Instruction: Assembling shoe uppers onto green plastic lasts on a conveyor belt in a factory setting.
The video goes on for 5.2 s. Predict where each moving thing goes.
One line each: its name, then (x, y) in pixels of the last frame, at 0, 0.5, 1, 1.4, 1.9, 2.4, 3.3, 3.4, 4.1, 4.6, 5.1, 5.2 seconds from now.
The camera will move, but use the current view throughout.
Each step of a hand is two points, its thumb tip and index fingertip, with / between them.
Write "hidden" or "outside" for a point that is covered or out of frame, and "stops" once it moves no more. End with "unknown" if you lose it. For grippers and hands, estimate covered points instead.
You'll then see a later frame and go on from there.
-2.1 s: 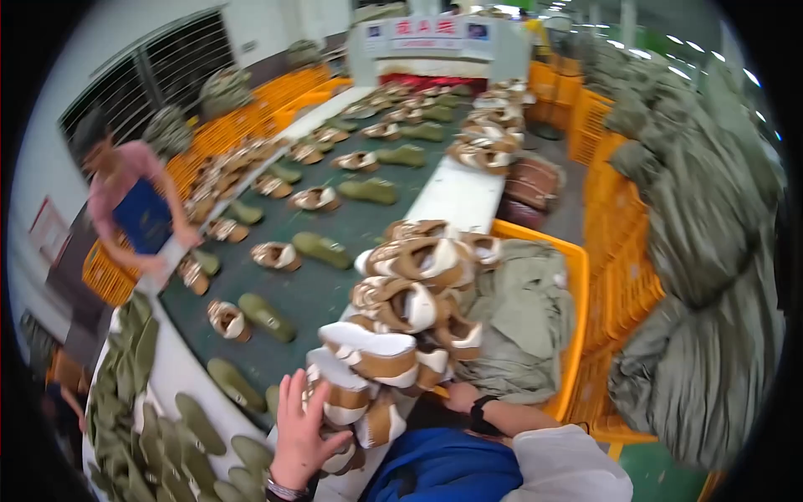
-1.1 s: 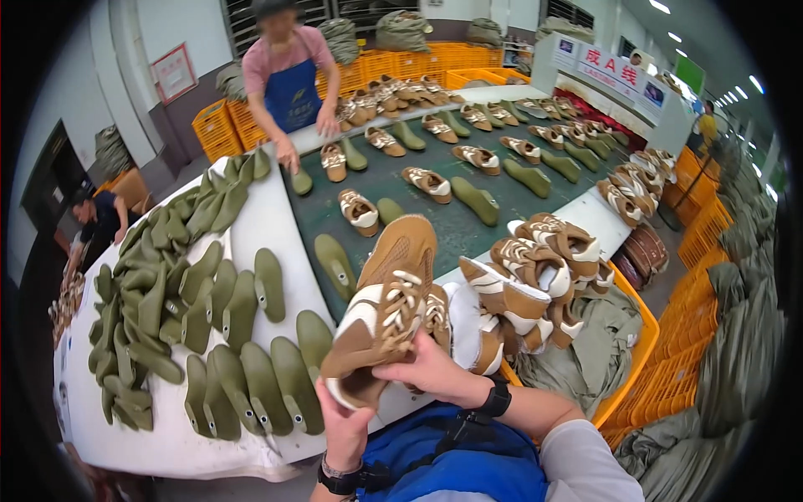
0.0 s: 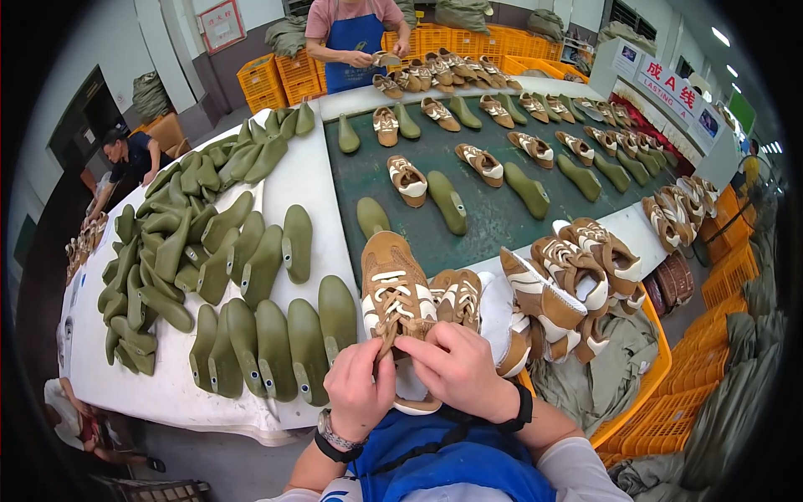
brown and white shoe upper: (399, 307) (394, 308) (392, 316) (388, 321) (404, 300) (334, 202) (358, 193) stops
green plastic shoe last: hidden hidden (415, 275) (415, 275) (415, 275) (415, 275) (415, 275) (415, 275) (415, 275) (407, 298) (378, 318) (370, 315)
left hand: (386, 355)/(379, 341) (361, 346)/(352, 334) (383, 365)/(402, 345) (374, 373)/(387, 361) (424, 388)/(393, 350) (336, 223)/(319, 209) (330, 320)/(325, 293) (309, 357)/(300, 330) (279, 355)/(256, 341) (253, 348)/(246, 344) (253, 344)/(247, 341) (250, 352)/(241, 346)
right hand: (419, 356)/(404, 343) (414, 365)/(407, 363) (424, 349)/(430, 331) (436, 333)/(445, 312) (429, 327)/(438, 303) (492, 362)/(491, 349) (484, 367)/(482, 359) (467, 376)/(461, 370) (361, 366)/(355, 331) (371, 351)/(371, 343) (350, 374)/(348, 368) (355, 377)/(352, 372)

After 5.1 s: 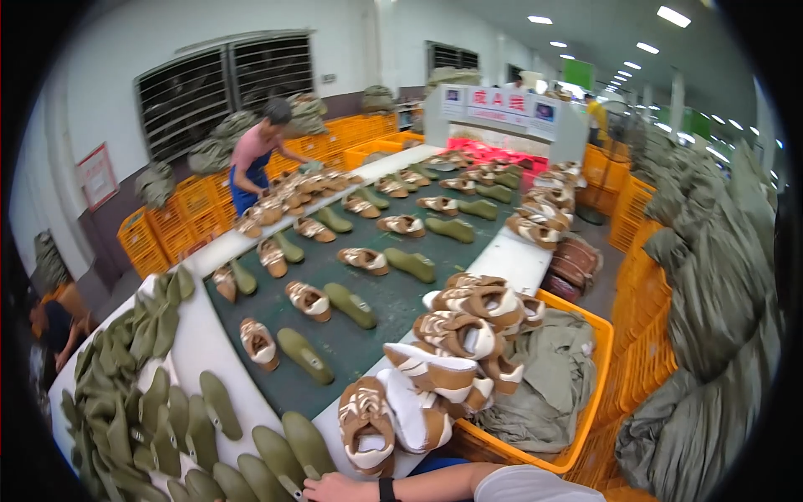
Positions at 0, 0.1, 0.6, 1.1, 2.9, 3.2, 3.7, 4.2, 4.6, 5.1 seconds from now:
green plastic shoe last: (178, 414) (178, 414) (178, 414) (178, 414) (178, 414) (192, 411) (207, 403) stops
green plastic shoe last: (166, 439) (166, 439) (166, 439) (166, 439) (166, 439) (166, 439) (172, 431) (191, 413) stops
green plastic shoe last: (154, 398) (154, 398) (154, 398) (154, 398) (154, 398) (154, 398) (154, 398) (160, 395) (172, 415) (172, 415)
left hand: (227, 497)/(221, 497) outside outside/(231, 500) (242, 501)/(230, 498) (209, 408)/(199, 408) (200, 422)/(195, 425) (183, 448)/(175, 451) (159, 416)/(153, 413) (167, 425)/(171, 433) (126, 439)/(123, 445)
right hand: (320, 496)/(315, 492) (325, 496)/(320, 493) (345, 497)/(340, 492) (346, 494)/(338, 490) (349, 497)/(336, 493) (351, 497)/(340, 493) (347, 496)/(334, 491) (350, 497)/(338, 491) (343, 493)/(330, 486) (344, 493)/(332, 487)

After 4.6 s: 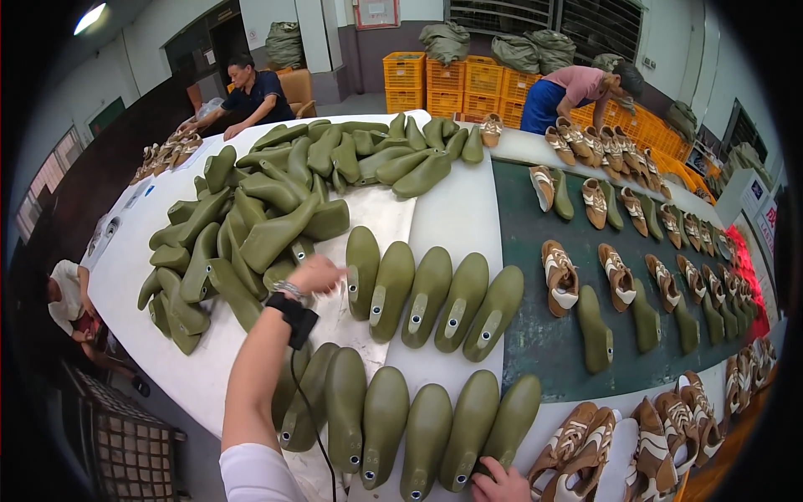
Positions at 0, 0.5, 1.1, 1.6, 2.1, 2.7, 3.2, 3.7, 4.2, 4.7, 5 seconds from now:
green plastic shoe last: (494, 312) (494, 312) (494, 312) (494, 312) (494, 312) (494, 312) (494, 312) (494, 312) (506, 308) (527, 319) (588, 349)
green plastic shoe last: (276, 235) (279, 237) (334, 303) stops
green plastic shoe last: (302, 251) (302, 251) (300, 257) (302, 304) stops
green plastic shoe last: (279, 274) (279, 274) (279, 274) (272, 275) (282, 279) (283, 292) stops
left hand: (339, 273)/(334, 281) (264, 248)/(252, 249) (303, 258)/(287, 264) (294, 302)/(279, 293) (276, 303)/(264, 281) (264, 422)/(253, 397) (315, 414)/(291, 388) (501, 391)/(499, 362) (499, 324)/(502, 300) (523, 341)/(522, 312) (579, 388)/(590, 357)
right hand: (476, 489)/(475, 477) (477, 489)/(475, 479) (476, 488)/(475, 477) (475, 485)/(474, 473) (472, 484)/(470, 473) (471, 473)/(470, 465) (465, 485)/(463, 466) outside outside outside (636, 496)/(649, 484)

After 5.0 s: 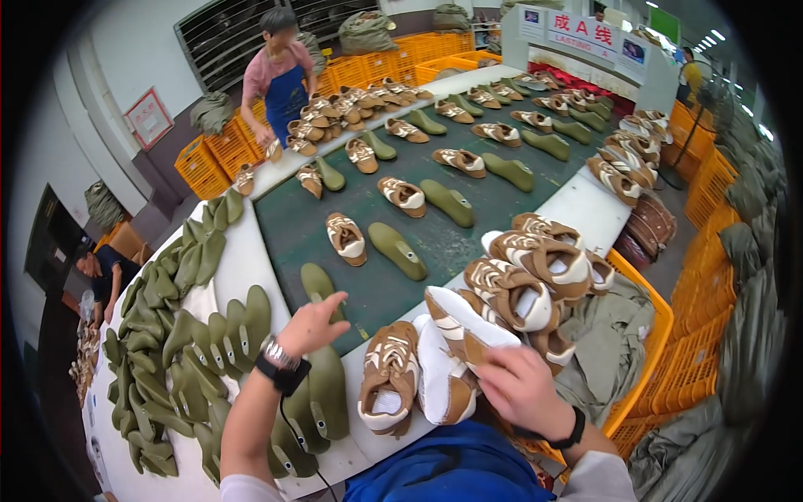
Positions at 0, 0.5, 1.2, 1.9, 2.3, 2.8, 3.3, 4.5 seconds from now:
brown and white shoe upper: (470, 326) (461, 322) (377, 353) (372, 367) (375, 370) (371, 385) (363, 369) (294, 260)
left hand: (345, 327)/(342, 297) (415, 451)/(419, 421) (371, 403)/(350, 377) (362, 410)/(353, 396) (361, 408)/(367, 395) (363, 426)/(371, 423) (390, 446)/(365, 421) (286, 273)/(290, 261)
right hand: (486, 386)/(481, 370) (469, 359)/(467, 333) (406, 394)/(409, 363) (396, 411)/(381, 408) (397, 406)/(385, 395) (406, 393)/(419, 364) (387, 386)/(388, 353) (425, 423)/(419, 415)

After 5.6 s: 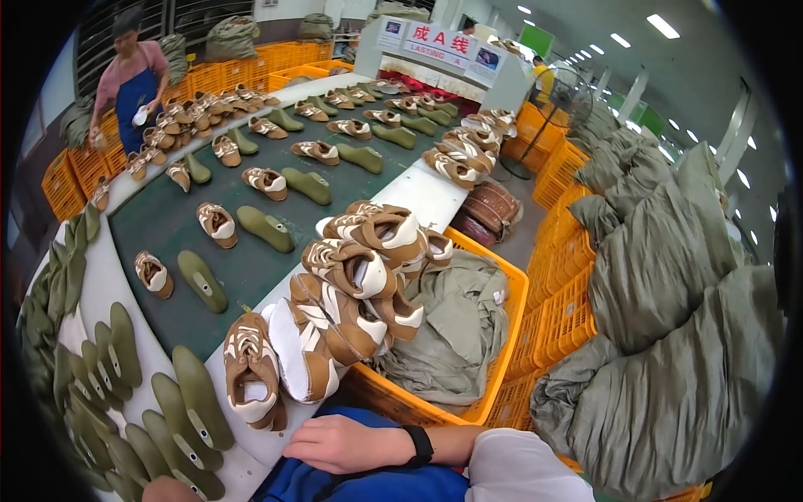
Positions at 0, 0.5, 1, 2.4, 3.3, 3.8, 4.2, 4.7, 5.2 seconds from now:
brown and white shoe upper: (251, 368) (251, 368) (251, 368) (232, 374) (232, 380) (227, 359) (161, 357) (171, 372) (181, 400)
right hand: (306, 457)/(293, 449) (299, 447)/(287, 440) (287, 385)/(276, 372) (261, 397)/(222, 390) (265, 384)/(248, 357) (244, 373)/(231, 345) (255, 428)/(251, 420) (257, 424)/(254, 418) (274, 414)/(259, 404)

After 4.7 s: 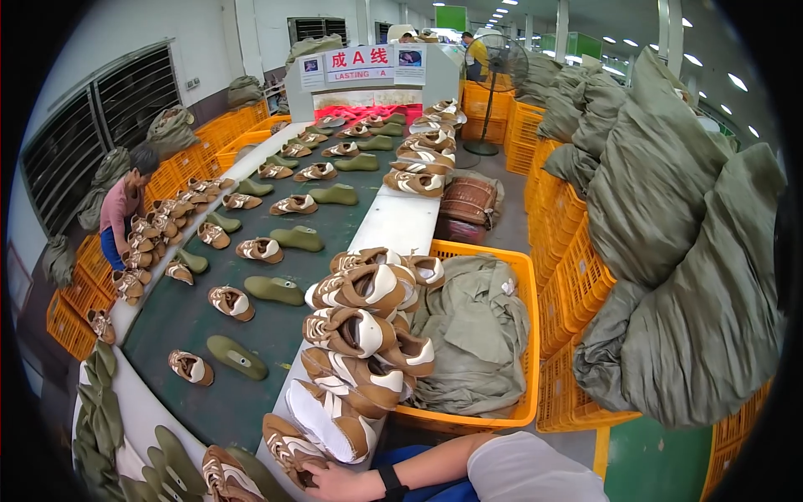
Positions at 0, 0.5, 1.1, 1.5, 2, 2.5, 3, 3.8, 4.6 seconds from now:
brown and white shoe upper: (228, 477) (243, 497) (220, 478) (235, 480) (244, 480) (179, 452) (265, 467) (276, 469) (262, 471)
green plastic shoe last: (174, 460) (174, 460) (174, 460) (174, 460) (174, 460) (174, 460) (174, 460) (206, 422) (185, 420)
left hand: outside outside (248, 501)/(217, 495) (271, 498)/(243, 498) outside (204, 478)/(188, 479) outside/(288, 501) (210, 428)/(200, 416) outside/(275, 491)
right hand: (321, 495)/(317, 490) (333, 481)/(317, 477) (348, 487)/(322, 482) (342, 487)/(324, 481) (346, 488)/(321, 482) (347, 492)/(320, 486) (331, 500)/(310, 485) outside/(321, 492) outside/(309, 492)

